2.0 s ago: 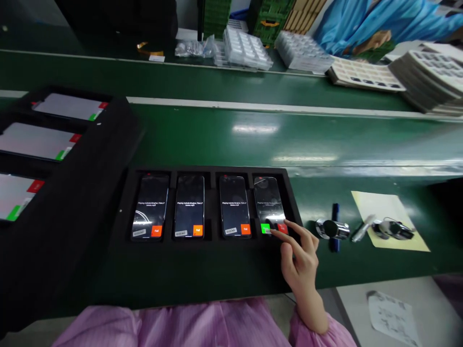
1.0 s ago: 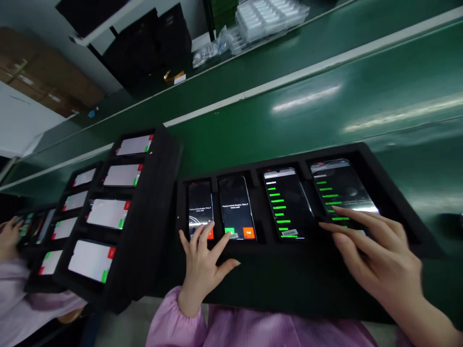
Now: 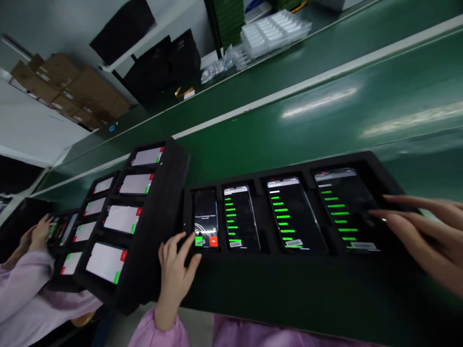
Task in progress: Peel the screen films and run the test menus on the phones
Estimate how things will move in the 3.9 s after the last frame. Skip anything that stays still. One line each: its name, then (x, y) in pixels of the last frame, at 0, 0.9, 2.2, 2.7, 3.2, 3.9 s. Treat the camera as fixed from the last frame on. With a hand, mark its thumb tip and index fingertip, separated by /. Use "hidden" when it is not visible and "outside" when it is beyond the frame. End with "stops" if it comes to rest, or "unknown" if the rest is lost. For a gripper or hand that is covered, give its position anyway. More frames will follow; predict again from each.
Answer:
left hand: (195, 244)/(194, 229) (201, 216)/(198, 203) (220, 212)/(218, 199) (230, 209)/(229, 199) (201, 208)/(199, 197) (204, 214)/(201, 203)

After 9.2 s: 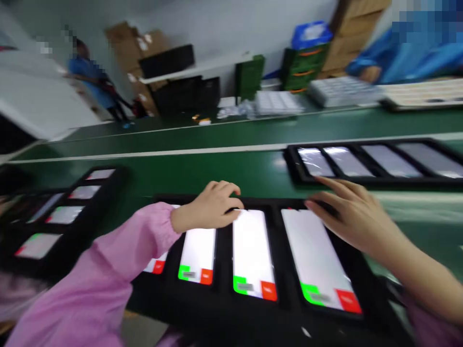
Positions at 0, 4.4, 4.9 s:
left hand: (238, 210)/(239, 214) (192, 257)/(206, 269) (189, 233)/(203, 239)

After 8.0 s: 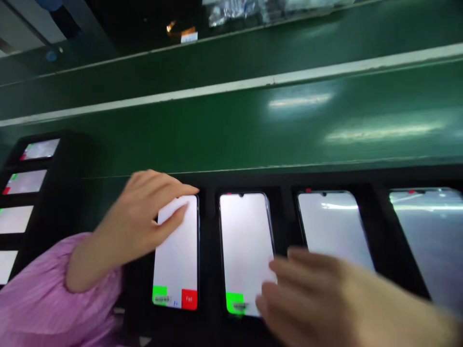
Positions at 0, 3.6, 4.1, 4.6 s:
left hand: (180, 204)/(192, 198) (106, 335)/(124, 304) (151, 343)/(159, 327) (213, 295)/(222, 265)

